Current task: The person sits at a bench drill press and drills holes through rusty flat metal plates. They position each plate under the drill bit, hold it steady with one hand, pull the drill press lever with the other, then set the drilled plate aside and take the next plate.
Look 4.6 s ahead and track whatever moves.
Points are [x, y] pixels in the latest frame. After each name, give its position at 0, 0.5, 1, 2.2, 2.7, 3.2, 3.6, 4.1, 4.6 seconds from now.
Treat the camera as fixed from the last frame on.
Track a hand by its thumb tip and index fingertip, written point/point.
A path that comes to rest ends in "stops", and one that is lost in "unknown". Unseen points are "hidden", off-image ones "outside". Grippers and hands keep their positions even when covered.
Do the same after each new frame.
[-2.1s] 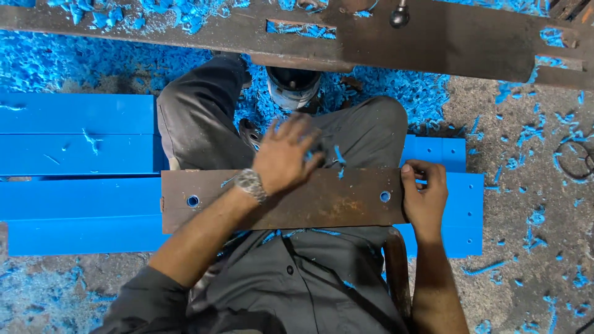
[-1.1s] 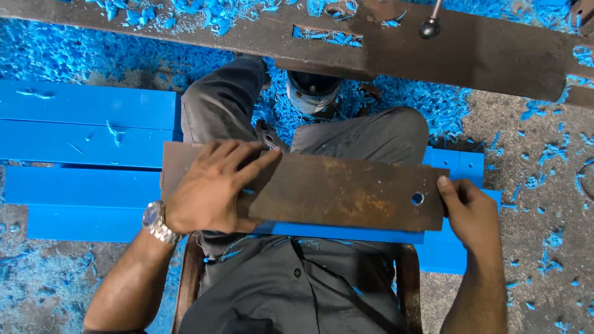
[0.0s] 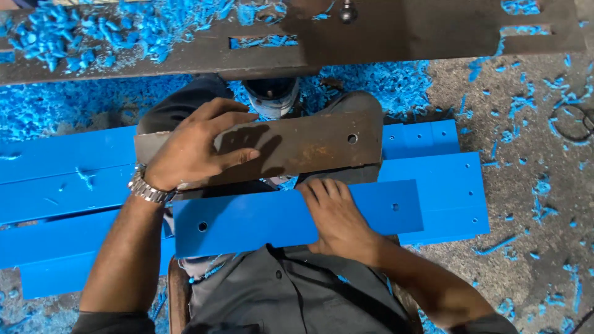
rusty metal plate with two holes: [262, 150] [260, 145] [285, 131] [270, 139] [248, 167] [319, 150] [314, 149] [309, 152] [304, 142]
blue plastic plate with two holes: [299, 218] [497, 185] [461, 134] [426, 126] [426, 126] hidden hidden hidden hidden
plain blue plastic plate: [70, 237] [70, 237] [70, 237] [70, 237] [70, 237] [70, 237] [70, 237] [74, 268] [44, 319]
left hand: [256, 160]/[258, 119] [307, 141]/[304, 108] [353, 142]/[352, 105] [346, 142]/[342, 106] [300, 181]/[292, 154] [185, 259]/[161, 271] [174, 239]/[149, 263] [180, 236]/[176, 251] [164, 285]/[165, 271]
right hand: [314, 245]/[304, 186] [473, 241]/[516, 200] [437, 164]/[450, 127] [391, 141]/[404, 128] [320, 142]/[318, 119] [245, 196]/[236, 166] [236, 191]/[233, 162] [231, 196]/[229, 168] [221, 264]/[213, 245]

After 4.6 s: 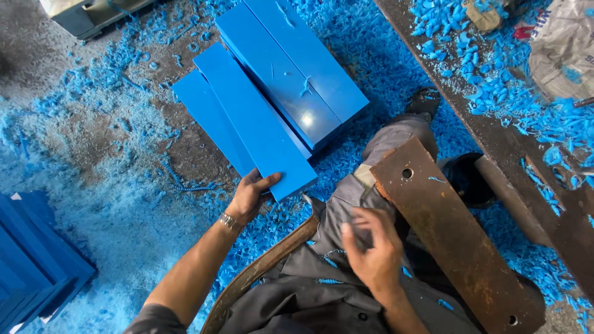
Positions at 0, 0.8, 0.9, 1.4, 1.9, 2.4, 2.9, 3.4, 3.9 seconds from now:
rusty metal plate with two holes: [459, 243] [459, 243] [459, 243] [459, 243] [483, 218] [446, 236] [443, 242] [443, 245] [425, 237]
plain blue plastic plate: [255, 121] [408, 234] [428, 245] [422, 259] [432, 252] hidden hidden hidden hidden
left hand: [276, 176]/[276, 167] [284, 145]/[289, 146] [297, 154]/[300, 155] [364, 150]/[357, 145] [414, 128]/[406, 121] [372, 153]/[368, 143] [367, 158]/[363, 147] [367, 162]/[364, 148] [408, 257]/[471, 248]
right hand: [349, 222]/[361, 207] [502, 309]/[494, 299] [519, 333]/[507, 321] outside [547, 313]/[552, 319] [513, 333]/outside outside outside [492, 331]/outside

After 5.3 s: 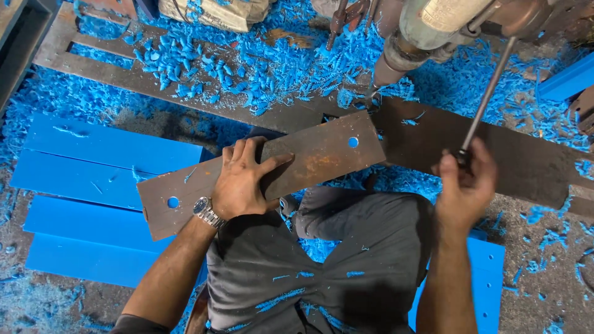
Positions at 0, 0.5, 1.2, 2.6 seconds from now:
rusty metal plate with two holes: [264, 173] [292, 148] [291, 140] [291, 138]
drill press lever with black knob: [485, 102] [492, 119] hidden [578, 169]
left hand: [278, 205]/[290, 156] [308, 176]/[318, 128] [346, 152]/[350, 96] [346, 147]/[346, 92]
right hand: [450, 156]/[475, 142] outside/[579, 170] [521, 167]/[534, 150] outside/[589, 155]

